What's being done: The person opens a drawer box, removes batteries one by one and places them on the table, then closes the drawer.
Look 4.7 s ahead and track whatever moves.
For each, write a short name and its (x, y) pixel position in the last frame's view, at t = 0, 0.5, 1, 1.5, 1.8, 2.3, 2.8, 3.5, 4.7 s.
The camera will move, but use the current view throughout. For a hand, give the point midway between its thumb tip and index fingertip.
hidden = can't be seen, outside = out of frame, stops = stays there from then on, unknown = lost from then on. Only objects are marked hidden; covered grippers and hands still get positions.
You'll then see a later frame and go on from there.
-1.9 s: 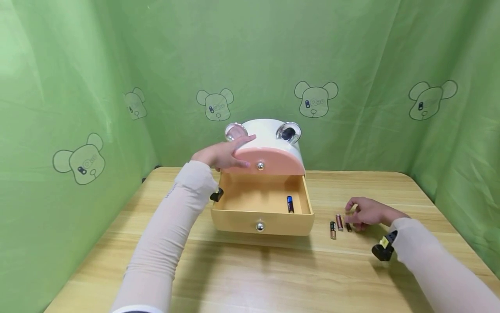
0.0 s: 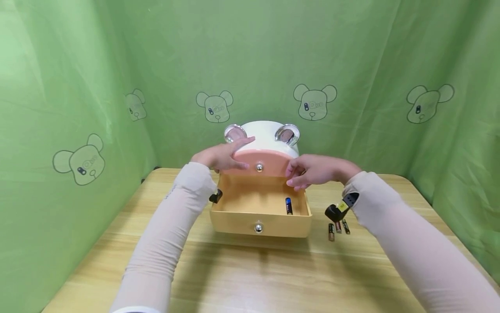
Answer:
blue and black battery: (289, 206) (289, 206) (289, 206) (289, 206) (286, 207) (281, 206) (280, 206) (278, 205) (286, 193)
right hand: (300, 182) (289, 188) (285, 194) (283, 199) (283, 200) (281, 204) (280, 206) (279, 204) (291, 193)

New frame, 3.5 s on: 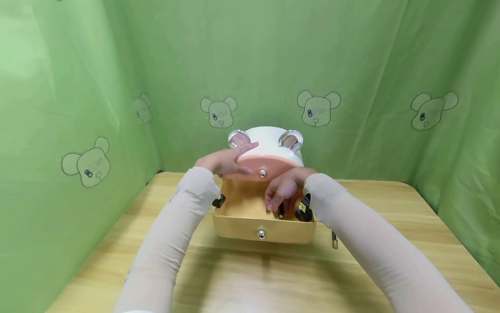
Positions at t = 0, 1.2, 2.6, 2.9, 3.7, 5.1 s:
blue and black battery: (281, 210) (289, 198) (304, 195) (306, 192) (319, 193) (335, 203)
right hand: (282, 209) (294, 198) (309, 195) (316, 197) (331, 198) (344, 206)

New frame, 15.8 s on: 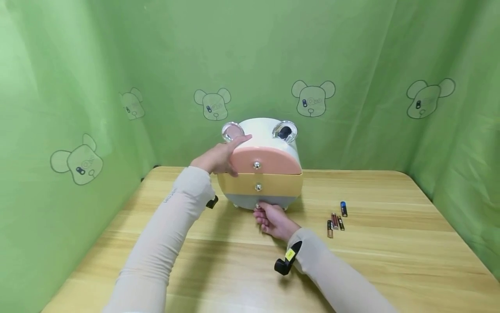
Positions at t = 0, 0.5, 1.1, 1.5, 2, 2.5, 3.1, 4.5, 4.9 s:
gray drawer: (259, 202) (258, 201) (259, 205) (259, 209) (258, 213) (258, 215) (259, 217) (258, 223) (259, 224)
right hand: (267, 206) (267, 205) (267, 210) (267, 217) (266, 224) (266, 229) (267, 232) (266, 245) (266, 246)

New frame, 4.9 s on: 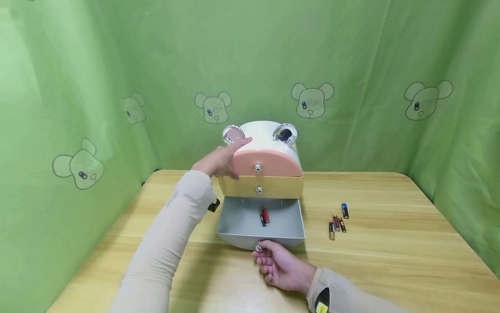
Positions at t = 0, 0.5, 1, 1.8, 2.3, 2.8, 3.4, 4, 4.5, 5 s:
right hand: (267, 247) (263, 255) (260, 252) (264, 211) (266, 208) (269, 211) (272, 211) stops

